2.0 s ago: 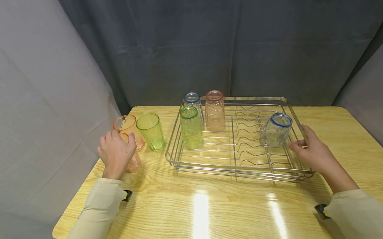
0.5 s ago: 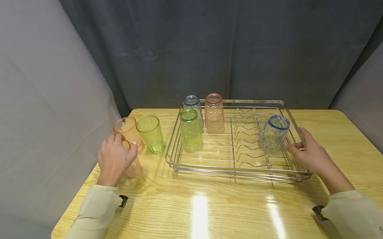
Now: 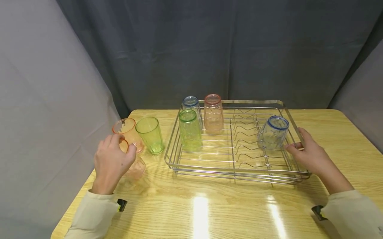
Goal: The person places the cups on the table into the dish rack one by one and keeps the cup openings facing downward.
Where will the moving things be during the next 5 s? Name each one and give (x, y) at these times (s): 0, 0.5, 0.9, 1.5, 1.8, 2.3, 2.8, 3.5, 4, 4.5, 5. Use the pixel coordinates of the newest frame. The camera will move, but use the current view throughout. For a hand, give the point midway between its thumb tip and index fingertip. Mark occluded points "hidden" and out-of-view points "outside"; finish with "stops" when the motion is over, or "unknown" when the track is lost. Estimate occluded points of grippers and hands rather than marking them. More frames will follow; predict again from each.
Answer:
tall orange plastic cup: (132, 161) (140, 153) (155, 151) (181, 146) (188, 147) (208, 160) (218, 168) (227, 159) (232, 153) (255, 140) (259, 135)
left hand: (136, 143) (140, 137) (151, 137) (176, 132) (183, 133) (201, 154) (211, 169) (205, 151) (187, 141) (186, 140) (181, 141)
right hand: (295, 133) (296, 134) (296, 134) (296, 135) (301, 134) (256, 157) (242, 163) (247, 160) (254, 155) (274, 146) (280, 139)

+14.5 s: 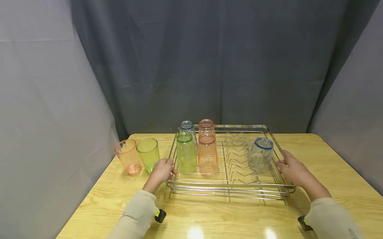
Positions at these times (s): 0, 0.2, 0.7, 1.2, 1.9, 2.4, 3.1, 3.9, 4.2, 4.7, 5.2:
tall green plastic cup: (149, 155) (149, 155) (149, 155) (149, 155) (149, 155) (155, 156) (155, 157) (155, 157) (157, 156) stops
left hand: (179, 160) (179, 159) (179, 159) (178, 159) (172, 143) (162, 134) (164, 139) (165, 141) (168, 141) (170, 142) (172, 141)

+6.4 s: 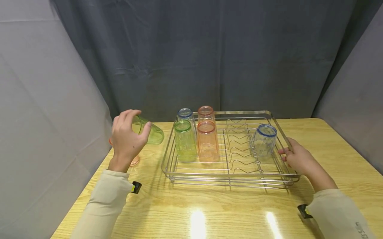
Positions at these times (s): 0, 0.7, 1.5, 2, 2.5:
tall green plastic cup: (146, 130) (148, 127) (169, 136) (174, 141) (184, 144)
left hand: (153, 118) (146, 116) (166, 125) (171, 129) (180, 132)
right hand: (288, 142) (288, 142) (288, 142) (287, 141) (293, 129)

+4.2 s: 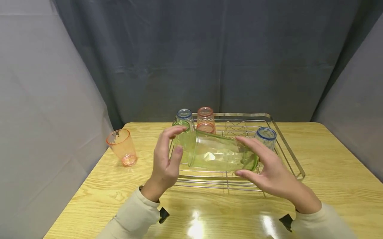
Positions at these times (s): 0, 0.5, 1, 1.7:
tall green plastic cup: (221, 153) (238, 139) (238, 137) (230, 138)
left hand: (189, 135) (172, 138) (172, 144) (173, 144)
right hand: (241, 154) (256, 144) (254, 141) (246, 139)

